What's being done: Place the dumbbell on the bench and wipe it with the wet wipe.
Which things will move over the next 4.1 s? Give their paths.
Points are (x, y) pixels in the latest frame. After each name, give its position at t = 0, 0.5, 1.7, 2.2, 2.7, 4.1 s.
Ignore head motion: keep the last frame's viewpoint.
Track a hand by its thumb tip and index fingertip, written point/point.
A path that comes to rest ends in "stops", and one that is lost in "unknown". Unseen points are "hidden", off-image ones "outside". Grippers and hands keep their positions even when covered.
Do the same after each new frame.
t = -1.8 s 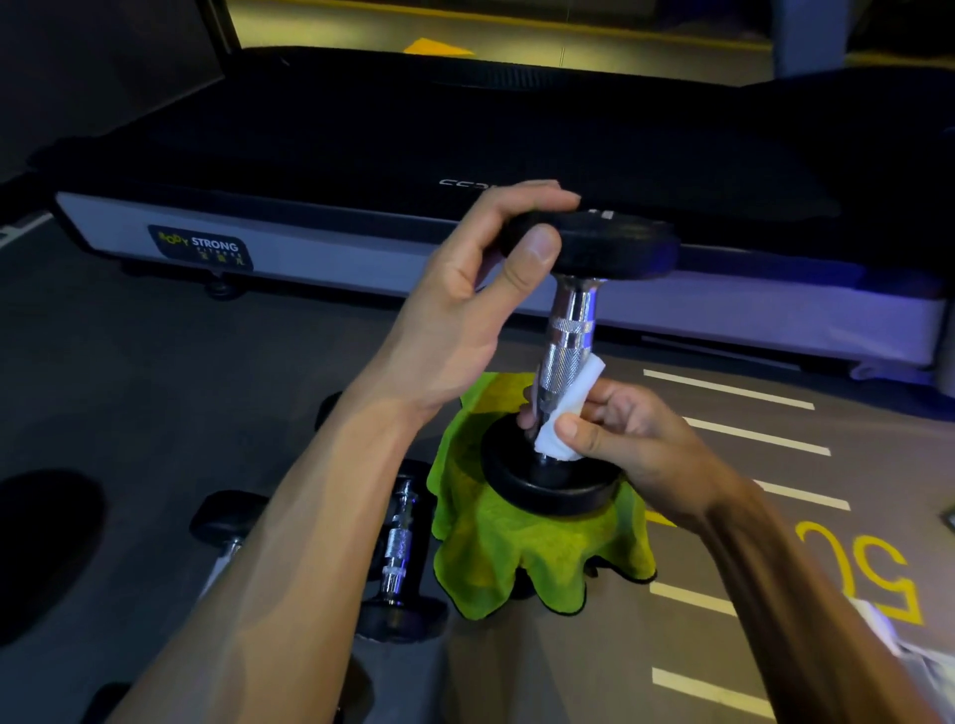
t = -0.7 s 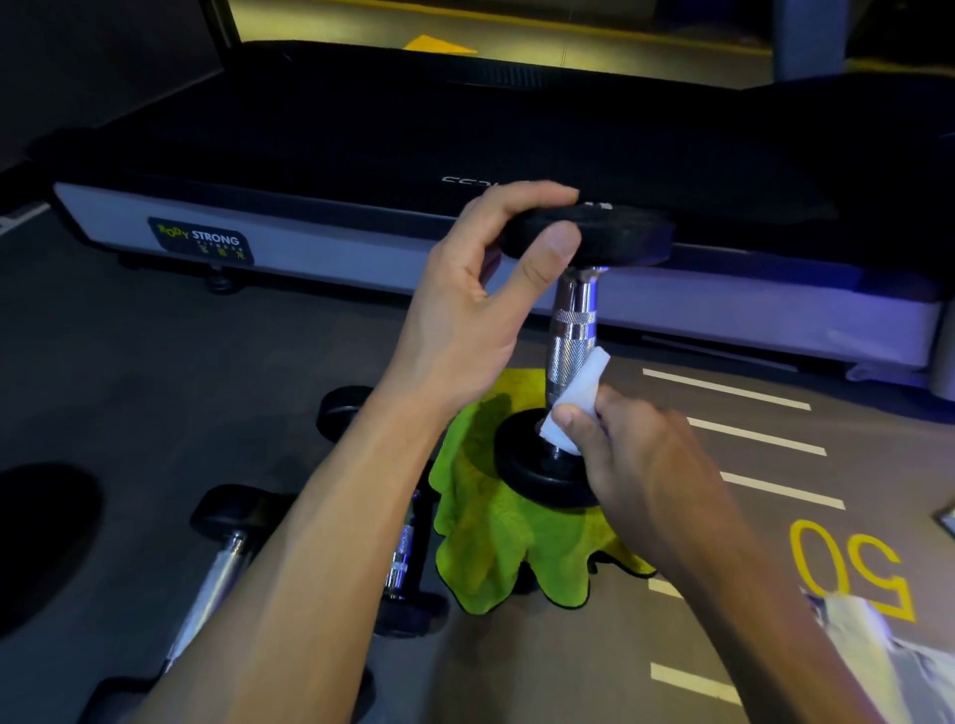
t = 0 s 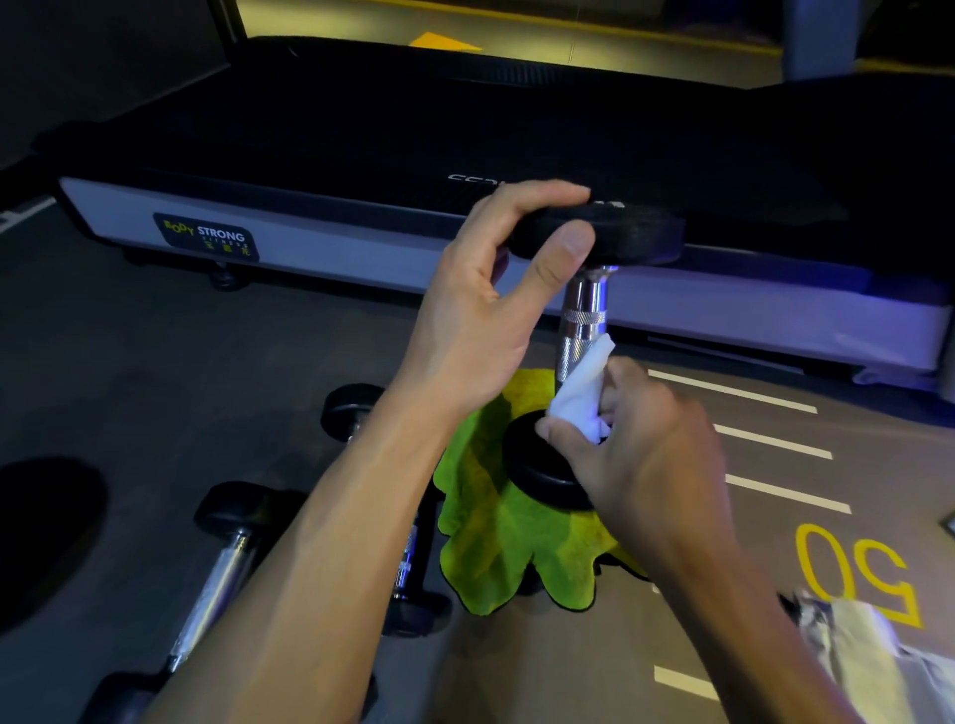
white wet wipe: (582, 388) (586, 380) (584, 379) (591, 380) (596, 366) (588, 358)
right hand: (534, 426)/(585, 409) (552, 414)/(545, 406) (554, 410)/(578, 394) (596, 358)/(548, 393) (602, 344)/(575, 406) (567, 378)/(548, 378)

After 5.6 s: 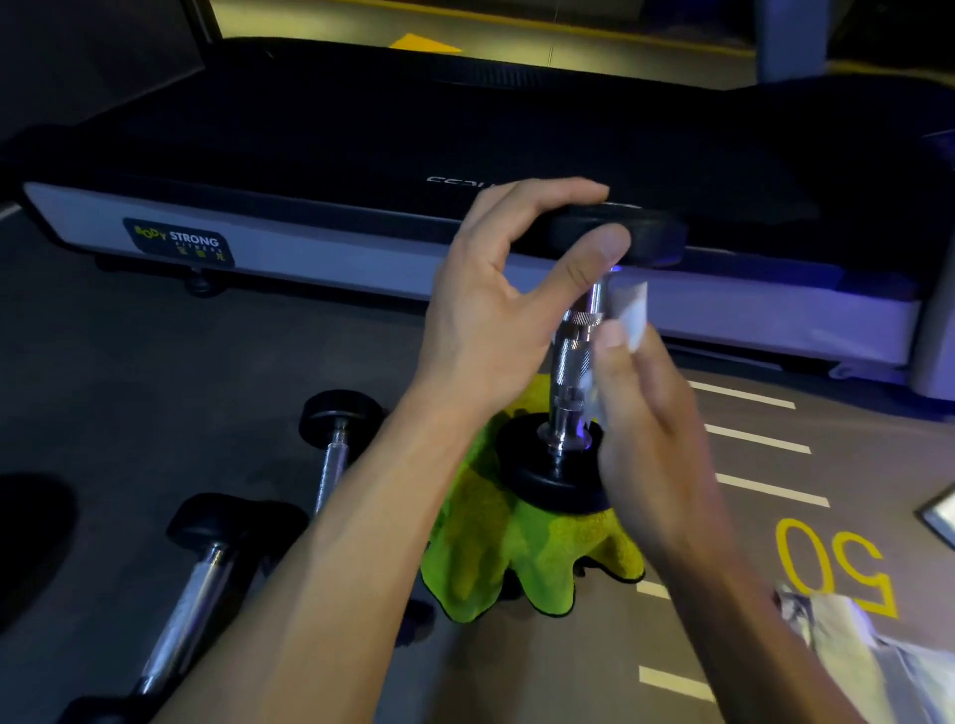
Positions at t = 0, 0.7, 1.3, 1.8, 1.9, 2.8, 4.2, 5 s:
round-headed black dumbbell with ringed chrome handle: (575, 358) (574, 355) (565, 354) (569, 354) (563, 352) (531, 352) (527, 348) (555, 369)
white wet wipe: (624, 325) (615, 343) (592, 291) (579, 287) (549, 309) (561, 319) (542, 374) (567, 403)
left hand: (605, 239)/(593, 204) (602, 241)/(593, 207) (592, 232)/(584, 199) (568, 230)/(569, 202) (560, 228)/(561, 200) (511, 230)/(519, 200) (505, 233)/(508, 203) (579, 348)/(564, 344)
right hand: (613, 324)/(565, 314) (592, 282)/(552, 316) (563, 284)/(561, 318) (553, 292)/(554, 307) (567, 262)/(547, 306) (575, 276)/(528, 288) (546, 409)/(519, 393) (538, 427)/(528, 409)

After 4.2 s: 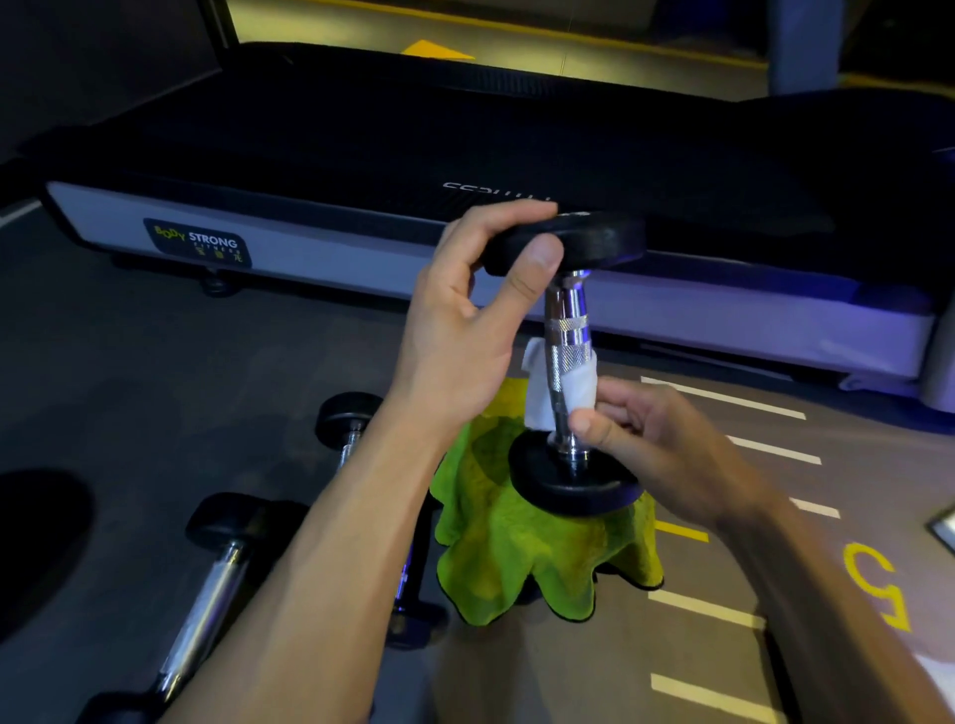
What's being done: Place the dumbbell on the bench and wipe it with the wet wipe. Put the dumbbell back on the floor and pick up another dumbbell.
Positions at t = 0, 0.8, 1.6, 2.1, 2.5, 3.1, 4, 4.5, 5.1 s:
round-headed black dumbbell with ringed chrome handle: (569, 358) (592, 378) (481, 478) outside outside outside stops
faceted black dumbbell with straight chrome handle: hidden hidden outside outside outside outside outside outside (377, 600)
white wet wipe: (570, 382) (595, 411) (621, 539) outside outside outside outside outside (563, 690)
left hand: (544, 245)/(546, 216) (612, 358)/(594, 354) (486, 428)/(496, 445) outside outside outside outside outside (415, 507)/(431, 545)
right hand: (574, 416)/(546, 400) (567, 434)/(556, 416) (641, 542)/(606, 549) outside outside outside outside outside (582, 667)/(563, 642)

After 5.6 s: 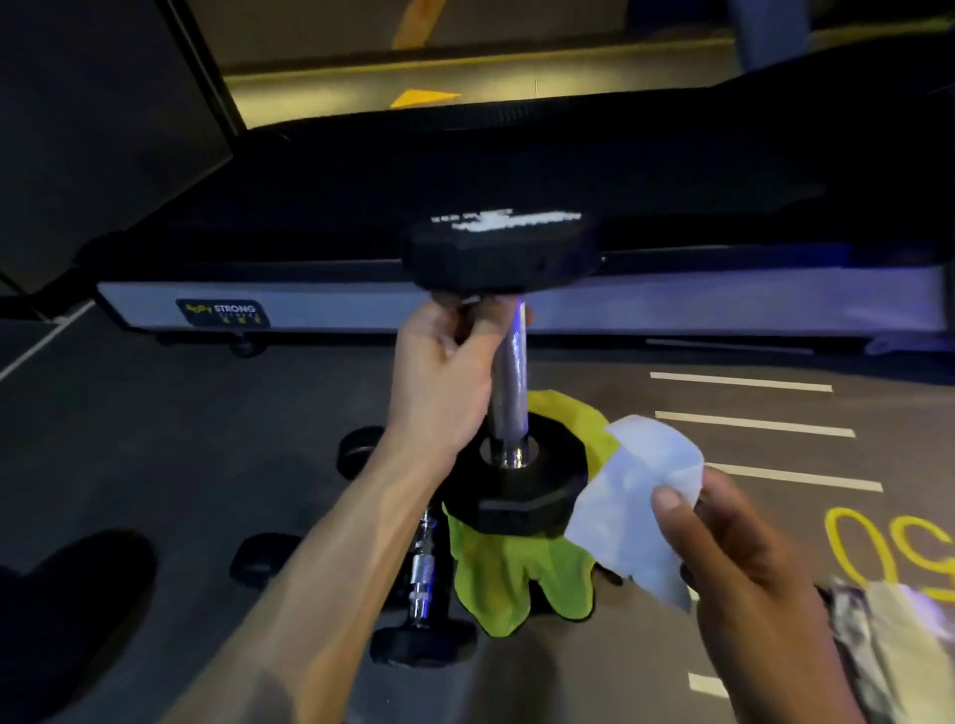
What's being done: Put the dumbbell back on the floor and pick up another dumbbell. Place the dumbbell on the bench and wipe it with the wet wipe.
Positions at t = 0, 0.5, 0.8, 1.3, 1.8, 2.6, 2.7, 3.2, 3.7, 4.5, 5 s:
faceted black dumbbell with straight chrome handle: (509, 381) (508, 379) (506, 362) (505, 368) (508, 344) (522, 355) (529, 357) (529, 345) (523, 345) (499, 349) (498, 341)
white wet wipe: (637, 502) (577, 400) (563, 360) (543, 349) (558, 366) (521, 380) (521, 385) (516, 435) (517, 369) (498, 354) (499, 334)
left hand: (510, 288)/(515, 299) (508, 301)/(504, 295) (512, 275)/(504, 281) (485, 285)/(410, 223) (483, 255)/(464, 192) (542, 237)/(515, 191) (556, 236)/(528, 193) (549, 230)/(524, 188) (532, 233)/(508, 192) (480, 241)/(461, 201) (473, 228)/(457, 194)
right hand: (661, 497)/(644, 511) (608, 402)/(567, 378) (557, 346)/(552, 351) (484, 338)/(498, 358) (573, 370)/(544, 349) (526, 360)/(506, 349) (533, 377)/(516, 373) (540, 429)/(507, 421) (510, 359)/(502, 357) (520, 353)/(495, 336) (532, 371)/(500, 332)

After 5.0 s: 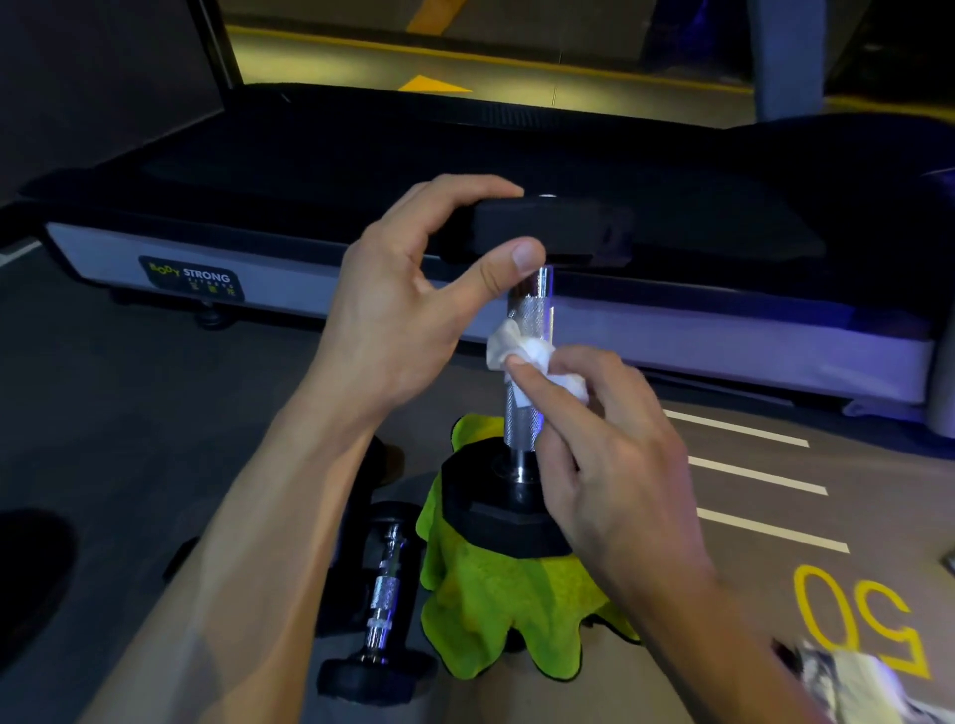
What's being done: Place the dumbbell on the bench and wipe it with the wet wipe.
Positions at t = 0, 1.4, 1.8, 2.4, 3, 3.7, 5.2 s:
faceted black dumbbell with straight chrome handle: (528, 370) (524, 367) (524, 369) (522, 387) (511, 385) (499, 399) (500, 387)
white wet wipe: (528, 361) (527, 375) (524, 439) (515, 456) (514, 416) (488, 362) (511, 338)
left hand: (530, 239)/(511, 196) (521, 241)/(501, 196) (518, 248)/(498, 201) (551, 268)/(500, 213) (524, 266)/(481, 216) (496, 272)/(465, 214) (493, 256)/(460, 212)
right hand: (562, 409)/(529, 359) (545, 446)/(541, 371) (539, 502)/(527, 432) (537, 526)/(513, 455) (533, 485)/(510, 431) (502, 432)/(488, 354) (481, 445)/(496, 360)

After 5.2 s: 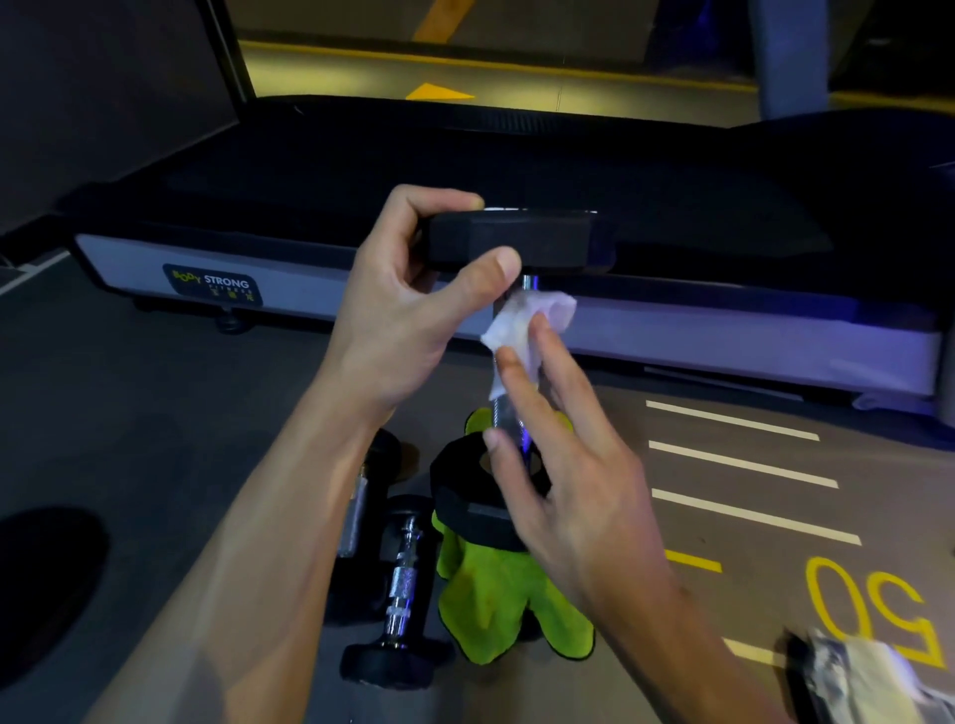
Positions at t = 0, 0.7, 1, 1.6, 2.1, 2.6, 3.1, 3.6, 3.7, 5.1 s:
faceted black dumbbell with straight chrome handle: (513, 373) (511, 375) (513, 375) (507, 373) (504, 370) (489, 374) (495, 379) (506, 380) (509, 379) (496, 374)
white wet wipe: (522, 328) (521, 339) (521, 371) (516, 387) (515, 442) (528, 436) (508, 434) (539, 386) (543, 357) (510, 403)
left hand: (505, 252)/(474, 213) (509, 251)/(480, 210) (511, 254)/(480, 214) (487, 254)/(458, 216) (481, 255)/(452, 215) (452, 260)/(428, 224) (474, 266)/(446, 225) (493, 265)/(465, 220) (499, 265)/(470, 220) (463, 256)/(449, 215)
right hand: (496, 429)/(509, 350) (497, 408)/(506, 335) (509, 445)/(505, 377) (524, 451)/(522, 384) (496, 495)/(484, 476) (521, 456)/(510, 490) (481, 477)/(481, 493) (546, 420)/(519, 402) (554, 411)/(521, 391) (512, 396)/(484, 389)

